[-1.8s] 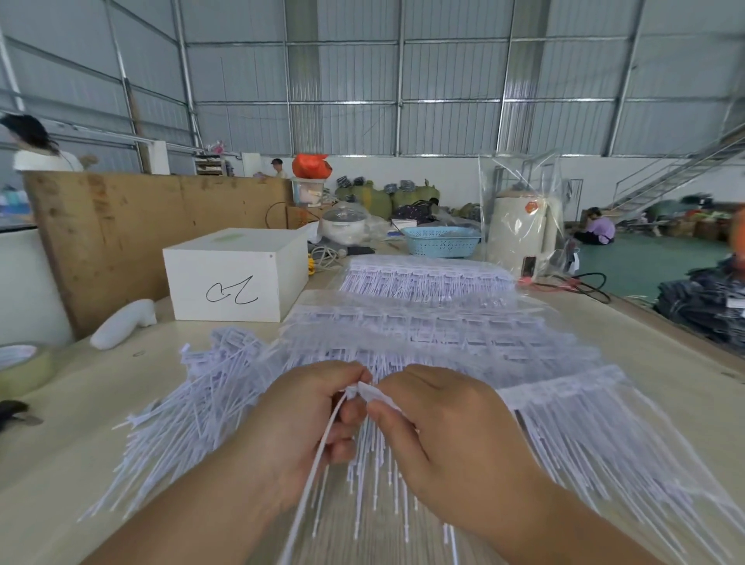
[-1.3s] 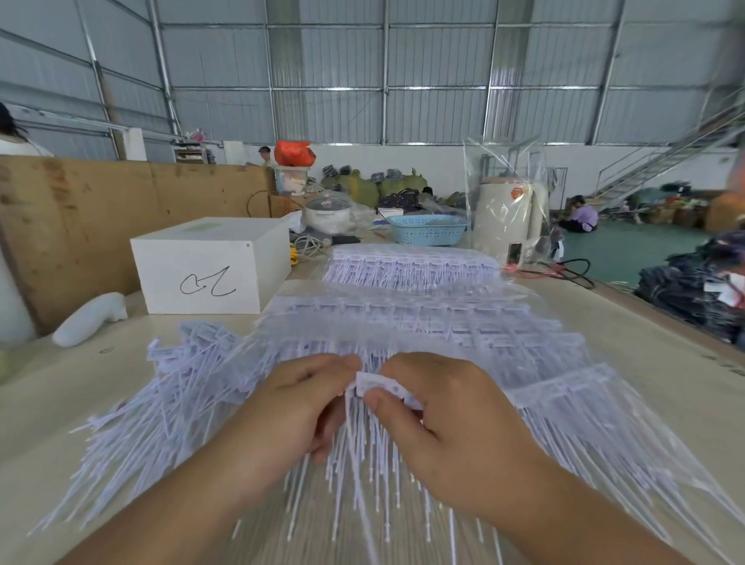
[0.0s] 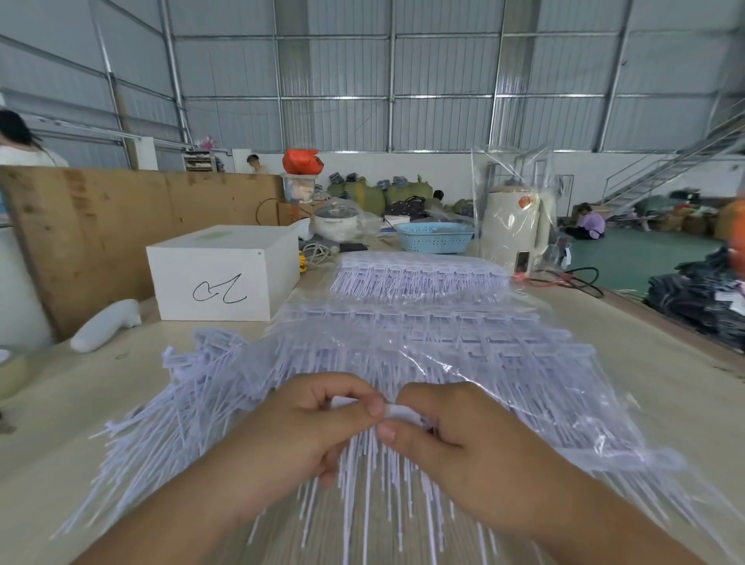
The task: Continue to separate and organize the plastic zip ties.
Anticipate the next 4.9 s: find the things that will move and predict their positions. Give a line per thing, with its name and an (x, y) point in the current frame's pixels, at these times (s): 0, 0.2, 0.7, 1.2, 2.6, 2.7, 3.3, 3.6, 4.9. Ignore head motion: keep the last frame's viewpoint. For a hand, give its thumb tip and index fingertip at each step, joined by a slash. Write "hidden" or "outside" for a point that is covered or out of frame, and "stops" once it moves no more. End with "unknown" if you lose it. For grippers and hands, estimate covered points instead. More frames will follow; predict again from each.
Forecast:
white zip tie set with tag heads: (398, 414) (395, 402) (436, 342) (389, 418) (390, 431) (380, 413) (384, 385) (355, 369) (357, 393)
left hand: (394, 399)/(392, 411) (378, 384)/(390, 394) (338, 340)/(357, 347) (383, 387)/(375, 414) (402, 400)/(381, 404) (366, 377)/(362, 384) (367, 362)/(363, 375) (348, 350)/(344, 367) (408, 437)/(424, 419)
right hand: (374, 423)/(415, 446) (370, 408)/(409, 433) (425, 340)/(437, 380) (348, 432)/(351, 351) (337, 454)/(364, 328) (348, 438)/(355, 381) (368, 390)/(419, 421) (423, 354)/(431, 370) (348, 425)/(348, 345)

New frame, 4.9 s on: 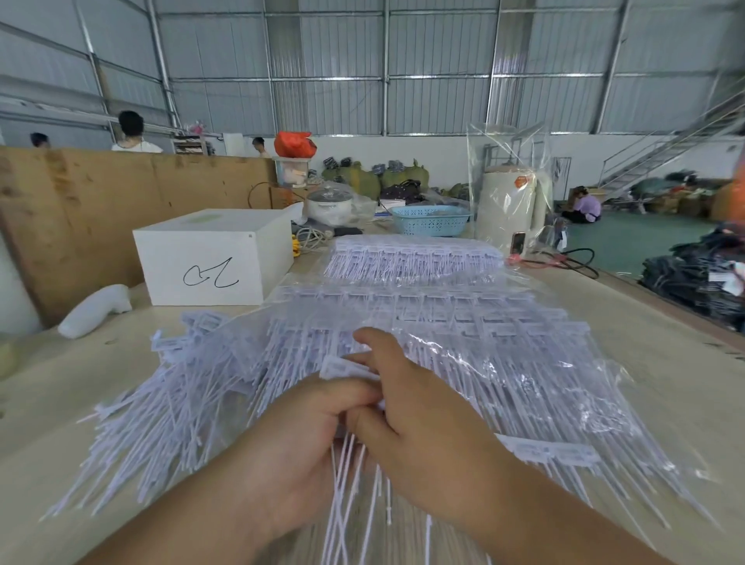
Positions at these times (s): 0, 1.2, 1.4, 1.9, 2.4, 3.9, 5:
white zip tie set with tag heads: (349, 370) (356, 385) (363, 403) (361, 393) (353, 400) (363, 383) (358, 383)
left hand: (401, 413)/(417, 396) (357, 356)/(351, 334) (362, 367)/(361, 343) (340, 340)/(332, 327) (364, 382)/(348, 335) (352, 377)/(347, 344) (375, 373)/(365, 363)
right hand: (340, 403)/(340, 323) (359, 400)/(379, 425) (357, 418)/(375, 433) (349, 408)/(393, 427) (336, 416)/(371, 415) (342, 396)/(350, 358) (348, 391)/(380, 418)

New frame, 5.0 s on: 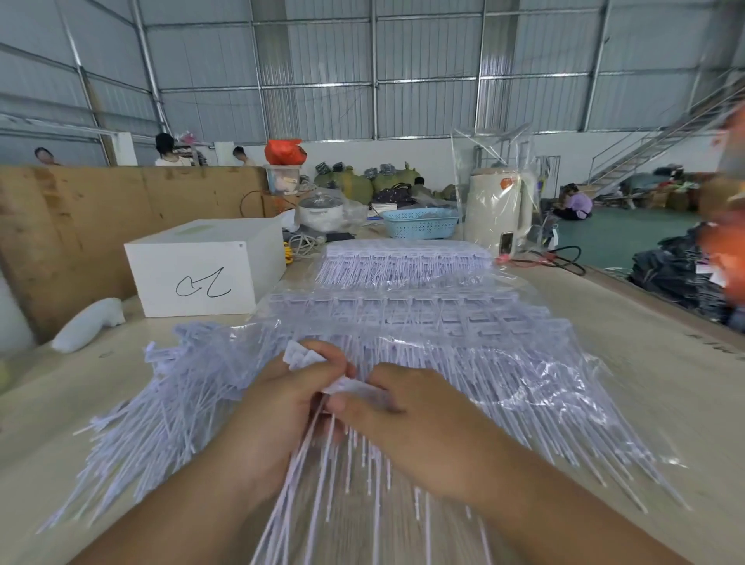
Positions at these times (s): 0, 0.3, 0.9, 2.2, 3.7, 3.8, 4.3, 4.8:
white zip tie set with tag heads: (343, 386) (358, 396) (307, 348) (362, 389) (328, 364) (330, 363) (326, 334) (358, 385)
left hand: (359, 375)/(350, 366) (362, 379)/(357, 389) (331, 361)/(327, 361) (359, 364)/(352, 376) unknown
right hand: (333, 393)/(366, 418) (342, 407)/(351, 426) (332, 388)/(347, 397) (351, 401)/(363, 412) (341, 387)/(350, 310) (339, 394)/(334, 340) (380, 360)/(387, 384) (365, 390)/(403, 414)

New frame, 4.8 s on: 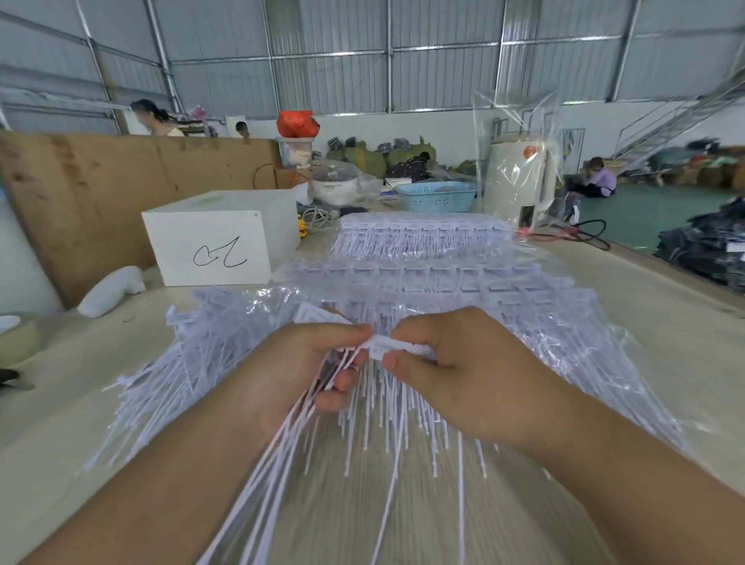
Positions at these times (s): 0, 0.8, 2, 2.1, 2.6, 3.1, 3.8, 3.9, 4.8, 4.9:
white zip tie set with tag heads: (378, 346) (362, 314) (340, 305) (365, 317) (330, 297) (331, 282) (351, 292) (356, 283) (222, 307) hidden
left hand: (376, 341)/(366, 348) (407, 308)/(405, 326) (368, 294)/(380, 310) (390, 301)/(402, 310) (377, 310)/(364, 307) (364, 281)/(345, 262) (310, 254)/(354, 255) (366, 284)/(401, 285) (217, 312)/(215, 316) (231, 280)/(238, 278)
right hand: (385, 351)/(424, 375) (379, 336)/(387, 309) (394, 311)/(406, 321) (398, 307)/(407, 319) (334, 345)/(330, 330) (310, 388)/(335, 402) (361, 344)/(347, 372) (366, 345)/(347, 367) (355, 394)/(360, 361) (362, 385)/(372, 351)

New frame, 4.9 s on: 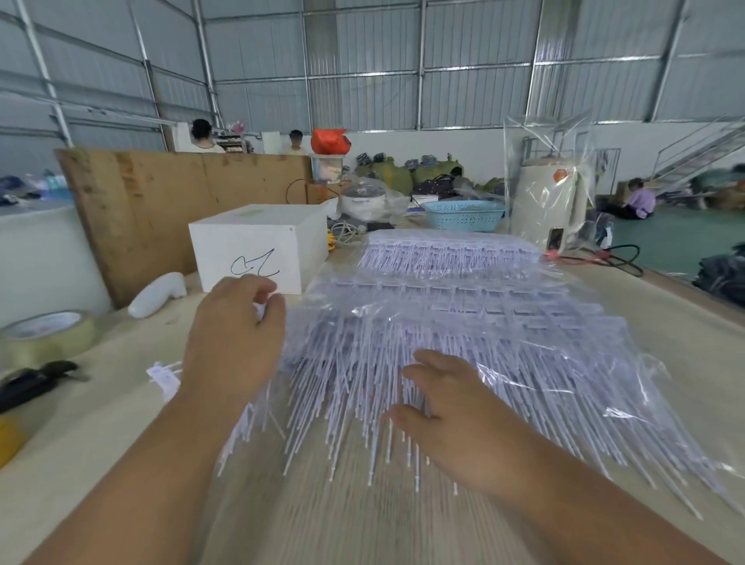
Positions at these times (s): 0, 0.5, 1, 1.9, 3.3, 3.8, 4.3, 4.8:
white zip tie set with tag heads: hidden hidden hidden (443, 318) (397, 321) (391, 341) (407, 363) (415, 364)
left hand: (270, 293)/(275, 291) (376, 356)/(373, 334) (364, 346)/(360, 358) (402, 320)/(397, 308) (356, 330)/(349, 321) (434, 375)/(419, 348) (414, 340)/(412, 355) (401, 322)/(380, 383)
right hand: (386, 400)/(396, 367) (392, 415)/(401, 359) (388, 414)/(401, 355) (393, 416)/(407, 356) (427, 331)/(471, 347) (401, 345)/(405, 370) (421, 351)/(440, 379) (397, 374)/(437, 389)

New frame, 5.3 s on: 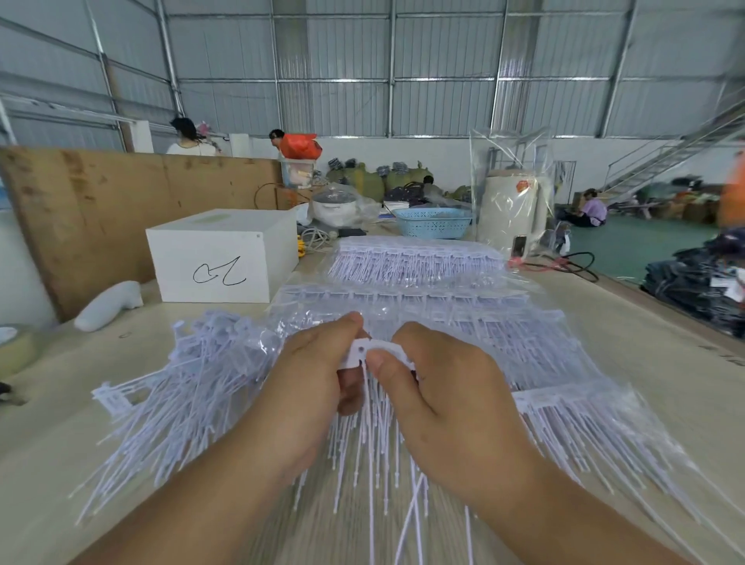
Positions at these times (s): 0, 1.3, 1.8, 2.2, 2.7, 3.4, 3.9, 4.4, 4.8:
white zip tie set with tag heads: (377, 352) (386, 355) (388, 357) (394, 383) (392, 388) (394, 350) (394, 371) (402, 380) (379, 374)
left hand: (359, 316)/(368, 361) (382, 325)/(360, 386) (383, 328)/(372, 391) (382, 352)/(381, 396) (397, 376)/(396, 389) (379, 335)/(381, 348) (382, 360)/(405, 359) (409, 371)/(409, 365) (368, 359)/(387, 341)
right hand: (373, 344)/(396, 377) (363, 360)/(403, 388) (433, 311)/(461, 349) (356, 393)/(370, 307) (353, 411)/(357, 336) (378, 345)/(416, 375) (365, 383)/(374, 305) (361, 390)/(378, 296) (374, 384)/(405, 282)

